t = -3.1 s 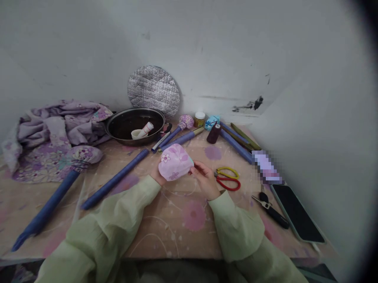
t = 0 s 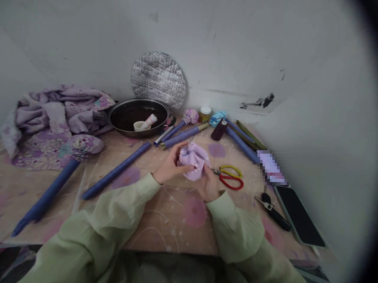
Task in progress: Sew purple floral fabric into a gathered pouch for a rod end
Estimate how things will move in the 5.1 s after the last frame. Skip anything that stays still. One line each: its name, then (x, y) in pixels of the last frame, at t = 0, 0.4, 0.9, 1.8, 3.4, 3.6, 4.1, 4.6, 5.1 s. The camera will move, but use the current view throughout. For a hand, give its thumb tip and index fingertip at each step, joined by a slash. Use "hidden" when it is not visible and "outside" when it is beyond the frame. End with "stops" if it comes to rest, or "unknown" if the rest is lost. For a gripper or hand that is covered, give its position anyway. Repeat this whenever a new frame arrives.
gathered purple floral fabric pouch: (194, 160) (191, 178) (194, 181) (189, 180) (191, 187) (191, 185) (192, 205) stops
blue wrapped bamboo rod: (118, 171) (118, 171) (118, 171) (120, 170) (261, 183) (248, 175) (223, 174) (203, 202) (260, 177)
left hand: (194, 168)/(189, 146) (189, 176)/(197, 162) (186, 177)/(195, 176) (138, 164)/(137, 158) (184, 172)/(184, 166) (185, 174)/(185, 168) (195, 198)/(197, 169) (195, 198)/(194, 176) (186, 169)/(191, 159)
right hand: (202, 164)/(197, 155) (200, 169)/(198, 157) (203, 173)/(201, 165) (204, 164)/(201, 163) (277, 155)/(268, 160) (262, 151)/(256, 156) (259, 139)/(251, 151) (213, 202)/(215, 174) (256, 154)/(254, 148)

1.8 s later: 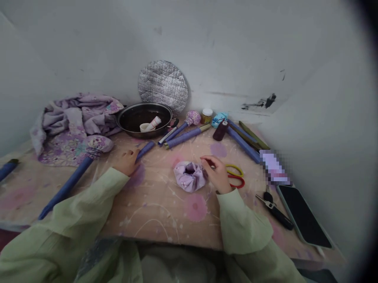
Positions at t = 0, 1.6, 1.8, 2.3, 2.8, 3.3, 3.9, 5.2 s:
gathered purple floral fabric pouch: (190, 176) (191, 181) (190, 180) (186, 189) (186, 189) (186, 189) (193, 181) (182, 180)
blue wrapped bamboo rod: (128, 166) (240, 166) (231, 161) (213, 163) (189, 177) (236, 159) (216, 155) (225, 153)
left hand: (144, 162)/(142, 156) (185, 168)/(185, 163) (186, 171)/(186, 165) (192, 188)/(194, 162) (188, 182)/(188, 165) (185, 164)/(191, 155) (196, 187)/(197, 160) (182, 165)/(185, 164)
right hand: (203, 161)/(201, 160) (262, 147)/(256, 153) (250, 144)/(246, 150) (252, 135)/(246, 147) (207, 191)/(210, 166) (243, 146)/(243, 142) (215, 153)/(216, 147) (232, 147)/(231, 146)

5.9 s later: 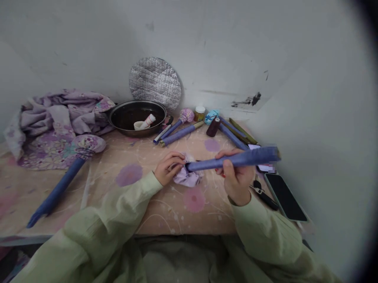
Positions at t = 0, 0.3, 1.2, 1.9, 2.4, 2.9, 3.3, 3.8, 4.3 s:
gathered purple floral fabric pouch: (187, 173) (194, 177) (194, 184) (192, 181) (195, 182) (194, 178) (191, 180) stops
blue wrapped bamboo rod: (227, 161) (225, 167) (224, 162) (220, 159) (222, 160) (236, 152) (224, 154) (222, 155) (225, 158)
left hand: (182, 167)/(185, 165) (184, 171)/(187, 169) (191, 178)/(194, 174) (188, 174)/(188, 171) (189, 174)/(188, 173) (190, 168)/(189, 167) (187, 170)/(187, 169) stops
right hand: (222, 162)/(224, 158) (214, 170)/(215, 165) (215, 165)/(215, 164) (211, 161)/(212, 158) (212, 162)/(212, 161) (236, 148)/(237, 146) (215, 156)/(217, 152) (212, 158)/(214, 155) (214, 161)/(213, 159)

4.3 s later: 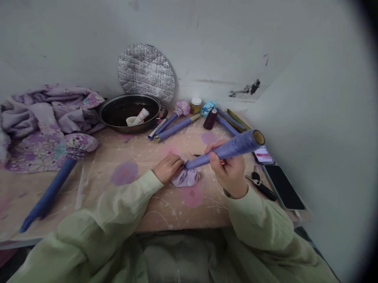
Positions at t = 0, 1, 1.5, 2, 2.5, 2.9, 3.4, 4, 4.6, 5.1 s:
gathered purple floral fabric pouch: (185, 176) (190, 174) (180, 174) (177, 175) (177, 179) (180, 173) (185, 173) (186, 172) (183, 174) (181, 172)
blue wrapped bamboo rod: (220, 153) (230, 138) (227, 123) (210, 148) stops
left hand: (185, 167)/(183, 165) (180, 167)/(183, 160) (170, 166)/(178, 163) (166, 168)/(172, 169) (173, 167)/(170, 170) (172, 161)/(174, 159) (184, 165)/(183, 161) (182, 165)/(179, 161) (180, 164)/(178, 163) (183, 159)/(184, 159)
right hand: (209, 155)/(208, 154) (238, 130)/(235, 131) (219, 121)/(219, 119) (194, 146)/(195, 143) (178, 169)/(175, 165) (186, 160)/(183, 158) (188, 155)/(185, 155) (191, 157)/(187, 153) (191, 160)/(185, 159) (189, 162)/(185, 158)

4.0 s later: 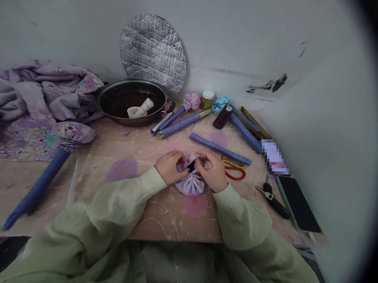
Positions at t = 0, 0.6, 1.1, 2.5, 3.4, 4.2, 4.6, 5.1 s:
gathered purple floral fabric pouch: (191, 178) (187, 180) (185, 178) (193, 169) (192, 168) (191, 170) (190, 169) (187, 174)
blue wrapped bamboo rod: (220, 149) (220, 149) (220, 149) (220, 149) (222, 150) (207, 128) (194, 145) (193, 144)
left hand: (187, 169)/(184, 164) (185, 167)/(183, 166) (189, 164)/(190, 163) (189, 175)/(192, 174) (198, 141)/(204, 139) (200, 147)/(202, 134) (188, 138)/(202, 147) (188, 155)/(197, 151)
right hand: (198, 161)/(194, 156) (198, 165)/(192, 163) (196, 167)/(191, 162) (200, 165)/(197, 165) (202, 164)/(202, 166) (202, 162)/(202, 165) (201, 163)/(201, 163) (201, 164)/(198, 164)

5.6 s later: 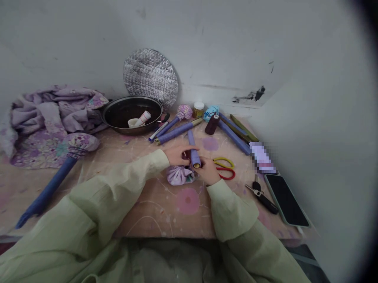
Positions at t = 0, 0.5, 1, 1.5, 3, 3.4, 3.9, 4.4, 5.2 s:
gathered purple floral fabric pouch: (180, 175) (181, 174) (181, 174) (179, 169) (172, 174) (170, 179) (170, 182) (168, 177) (172, 166)
blue wrapped bamboo rod: (193, 148) (192, 150) (192, 151) (225, 145) (209, 158) (196, 163) (203, 162) (249, 144) (202, 144)
left hand: (188, 163)/(199, 150) (186, 161)/(196, 152) (187, 160)/(194, 151) (180, 156)/(180, 149) (176, 159)/(175, 157) (177, 164)/(178, 163) (176, 165)/(176, 164) (173, 162)/(174, 161) (173, 157)/(173, 158)
right hand: (193, 166)/(192, 166) (194, 165)/(190, 166) (199, 163)/(191, 149) (227, 149)/(232, 145) (209, 160)/(214, 152) (190, 171)/(191, 160) (196, 169)/(200, 158) (308, 131)/(294, 124) (215, 148)/(219, 150)

